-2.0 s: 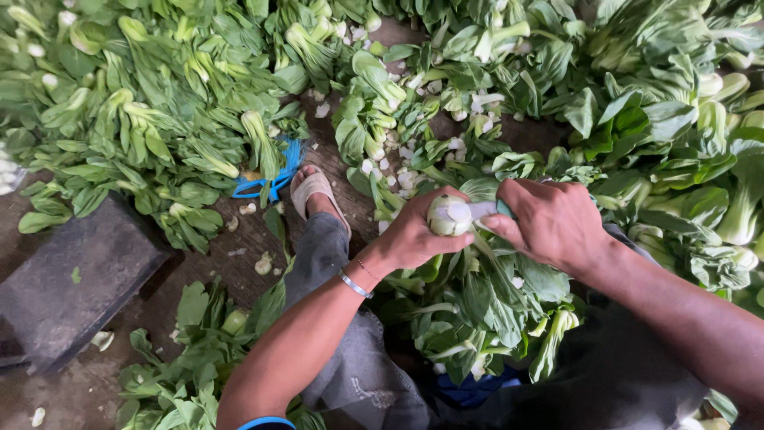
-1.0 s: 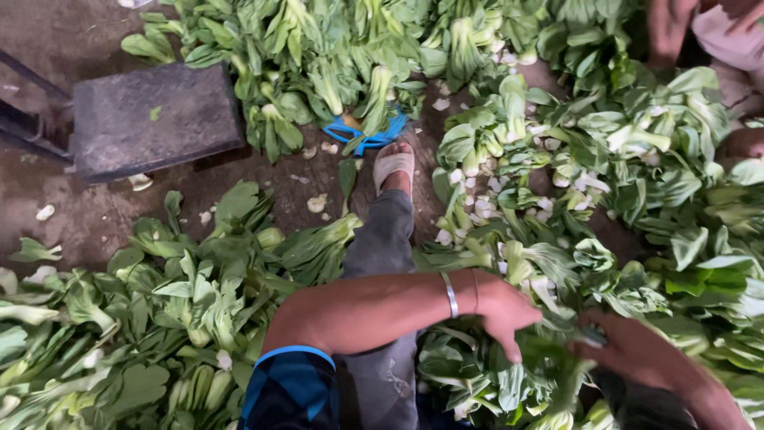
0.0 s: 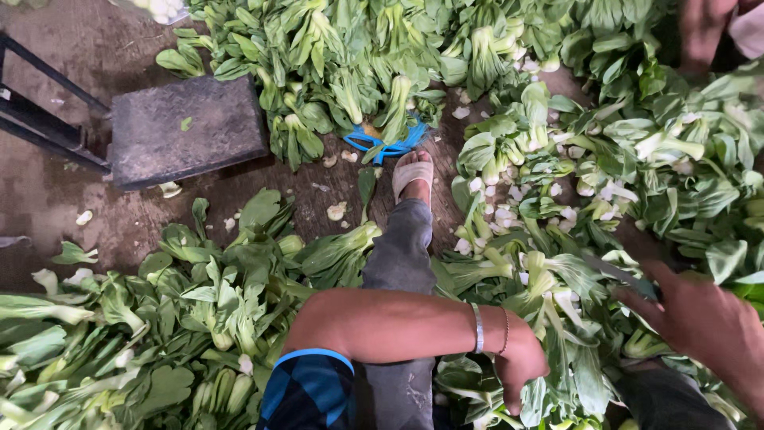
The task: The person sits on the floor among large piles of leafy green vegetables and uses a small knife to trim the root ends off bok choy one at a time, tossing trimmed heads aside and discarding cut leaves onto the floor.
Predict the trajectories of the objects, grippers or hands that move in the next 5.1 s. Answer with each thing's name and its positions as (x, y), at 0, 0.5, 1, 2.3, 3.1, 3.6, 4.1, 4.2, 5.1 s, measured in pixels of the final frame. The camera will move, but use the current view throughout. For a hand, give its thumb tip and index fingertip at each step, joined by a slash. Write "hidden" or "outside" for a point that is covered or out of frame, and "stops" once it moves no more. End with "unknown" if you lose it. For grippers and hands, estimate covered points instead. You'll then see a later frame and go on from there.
small knife with teal handle: (630, 281) (657, 348) (681, 408) outside (632, 292) (611, 330) (602, 338) (601, 339) (616, 333)
bok choy head: hidden hidden hidden outside (578, 261) (594, 297) (586, 305) (587, 307) (585, 314)
left hand: (510, 415)/(525, 373) (484, 419)/(502, 378) (495, 394)/(515, 356) (526, 390)/(553, 346) (593, 287)/(593, 242) (596, 323)/(614, 281) (588, 334)/(608, 303) (587, 335)/(606, 304) (588, 332)/(606, 296)
right hand: (624, 305)/(641, 272) (665, 426)/outside (677, 427)/(696, 409) outside (633, 316)/(659, 299) (613, 351)/(646, 337) (606, 355)/(642, 343) (605, 358)/(641, 342) (626, 352)/(659, 341)

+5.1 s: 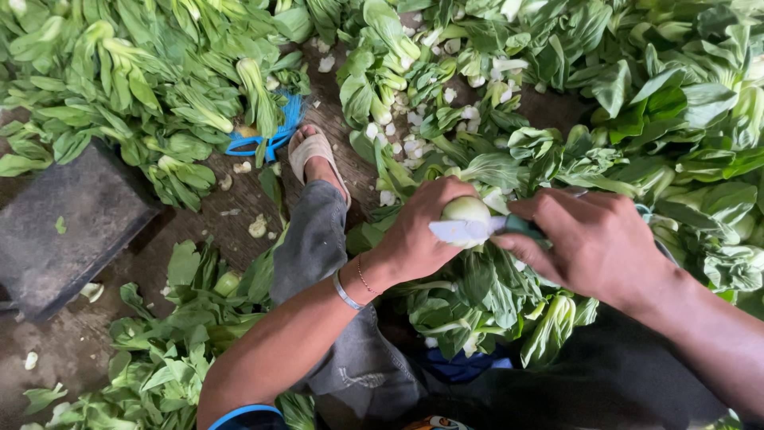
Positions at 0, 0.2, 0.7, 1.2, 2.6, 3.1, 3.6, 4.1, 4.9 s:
small knife with teal handle: (492, 227) (536, 179) (494, 220) (496, 196) (529, 204) (495, 213) (488, 220) (518, 181) hidden
bok choy head: (466, 221) (460, 222) (479, 240) (478, 211) (455, 167) (466, 191) (461, 203) (462, 219) (555, 276)
left hand: (478, 234)/(472, 196) (473, 234)/(470, 195) (491, 265)/(507, 223) (496, 237)/(493, 197) (452, 195)/(468, 178) (449, 218)/(469, 193) (445, 230)/(467, 198) (455, 243)/(473, 225) (471, 323)/(457, 291)
right hand: (505, 241)/(531, 215) (541, 197)/(564, 173) (493, 270)/(478, 215) (481, 243)/(502, 193) (516, 246)/(523, 205) (496, 231)/(510, 195) (487, 237)/(513, 207) (524, 193)/(544, 192) (529, 274)/(551, 258)

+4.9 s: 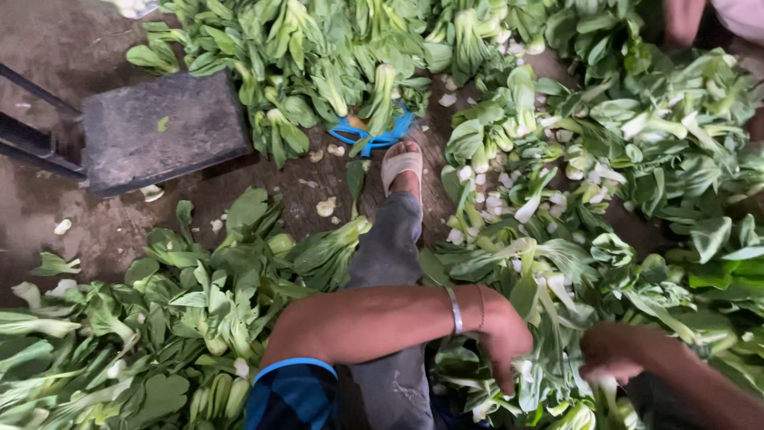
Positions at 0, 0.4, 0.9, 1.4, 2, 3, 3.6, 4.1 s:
small knife with teal handle: hidden hidden (724, 386) outside hidden (661, 259) (605, 316) (608, 342)
large bok choy head: hidden hidden hidden outside outside (536, 269) (522, 273) (522, 303)
left hand: (505, 395)/(494, 358) (493, 386)/(488, 351) (476, 396)/(492, 360) (490, 378)/(502, 343) (501, 377)/(508, 340) (605, 311)/(610, 241) (577, 296)/(601, 241) (590, 337)/(618, 275)
right hand: (578, 375)/(603, 370) (757, 37)/(721, 56) (726, 403)/(741, 406) outside outside (615, 306)/(653, 255) (616, 330)/(650, 310) (616, 359)/(664, 342)

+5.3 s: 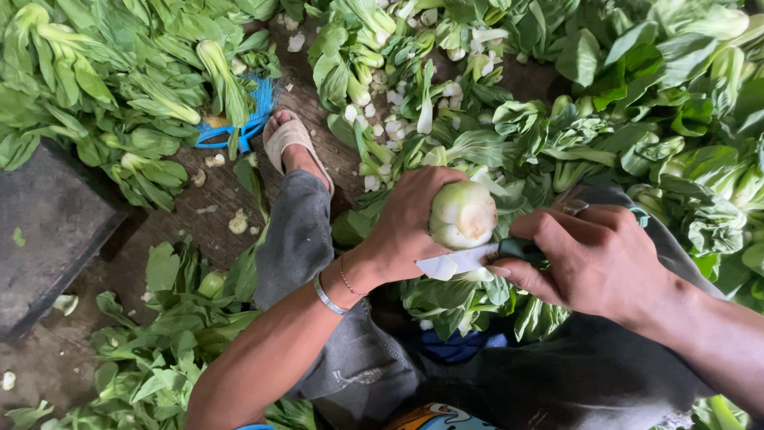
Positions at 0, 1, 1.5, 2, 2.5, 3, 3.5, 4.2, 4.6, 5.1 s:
small knife with teal handle: (480, 257) (501, 241) (502, 221) (562, 124) (498, 188) (518, 177) (582, 109) (495, 132) (433, 204) (436, 29)
large bok choy head: (462, 215) (483, 211) (468, 203) (474, 180) (484, 151) (445, 125) (516, 112) (475, 138) (447, 207) (490, 80)
left hand: (480, 254)/(466, 183) (490, 247)/(474, 195) (478, 239)/(469, 190) (475, 236)/(473, 178) (439, 183)/(443, 167) (405, 165)/(399, 136) (518, 210)/(495, 132) (427, 186)/(414, 145) (325, 186)/(310, 178) (368, 242)/(336, 214)
right hand: (499, 271)/(526, 232) (508, 255)/(533, 216) (513, 238)/(541, 202) (568, 144)/(600, 118) (499, 211)/(510, 185) (544, 206)/(558, 182) (536, 174)/(548, 115) (484, 177)/(479, 147) (420, 253)/(430, 223) (430, 69)/(430, 20)

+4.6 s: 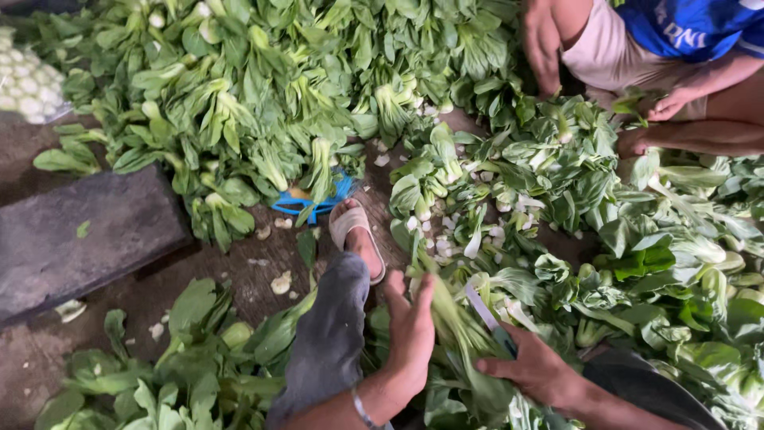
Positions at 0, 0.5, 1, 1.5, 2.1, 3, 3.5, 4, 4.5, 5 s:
small knife with teal handle: (493, 325) (533, 197) (639, 276) outside outside (730, 333) (603, 266) (580, 303) (569, 312) (631, 310)
large bok choy head: (463, 340) (515, 238) hidden hidden hidden hidden hidden hidden hidden hidden
bok choy head: hidden hidden hidden hidden outside (673, 327) (551, 274) (549, 276) (543, 293) (548, 293)
left hand: (426, 277)/(399, 269) (466, 334)/(445, 301) (390, 297)/(375, 268) (356, 260)/(341, 261) (358, 250)/(351, 242) (586, 355)/(592, 301) (563, 294)/(555, 258) (554, 302)/(550, 264) (541, 316)/(552, 285) (561, 324)/(553, 288)
right hand: (477, 366)/(481, 342) (523, 220)/(528, 190) (623, 309)/(625, 297) outside outside (690, 358)/(701, 332) (577, 288)/(567, 257) (590, 320)/(614, 300) (581, 328)/(601, 313) (601, 318)/(607, 287)

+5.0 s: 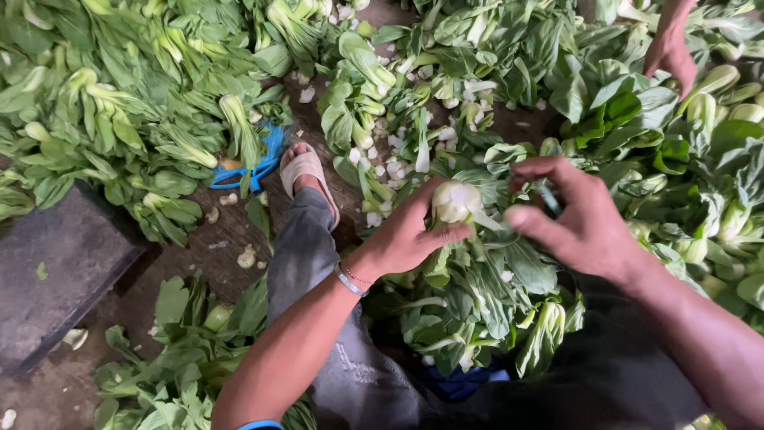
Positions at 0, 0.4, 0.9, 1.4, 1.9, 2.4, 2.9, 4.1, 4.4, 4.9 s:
small knife with teal handle: (544, 195) (500, 204) (480, 220) (475, 227) (472, 231) (469, 239) (482, 227) (513, 256) (550, 210) (627, 115)
bok choy head: (455, 203) (465, 216) (452, 198) (458, 210) (457, 214) (462, 225) (458, 232) (519, 290) (555, 272) hidden
loose bok choy leaf: hidden hidden hidden hidden hidden hidden hidden (414, 168) (403, 161) (418, 232)
left hand: (472, 233)/(465, 193) (470, 240)/(472, 202) (452, 227)/(460, 181) (457, 242)/(473, 203) (453, 243)/(470, 204) (460, 257)/(478, 216) (455, 259)/(474, 216) (427, 165)/(429, 154) (396, 156)/(391, 152) (424, 216)/(418, 227)
right hand: (512, 214)/(519, 175) (489, 239)/(496, 208) (490, 236)/(495, 207) (483, 242)/(497, 210) (481, 244)/(498, 218) (484, 250)/(500, 226) (497, 240)/(518, 224) (507, 273)/(500, 246) (528, 284)/(518, 246) (577, 165)/(597, 140)

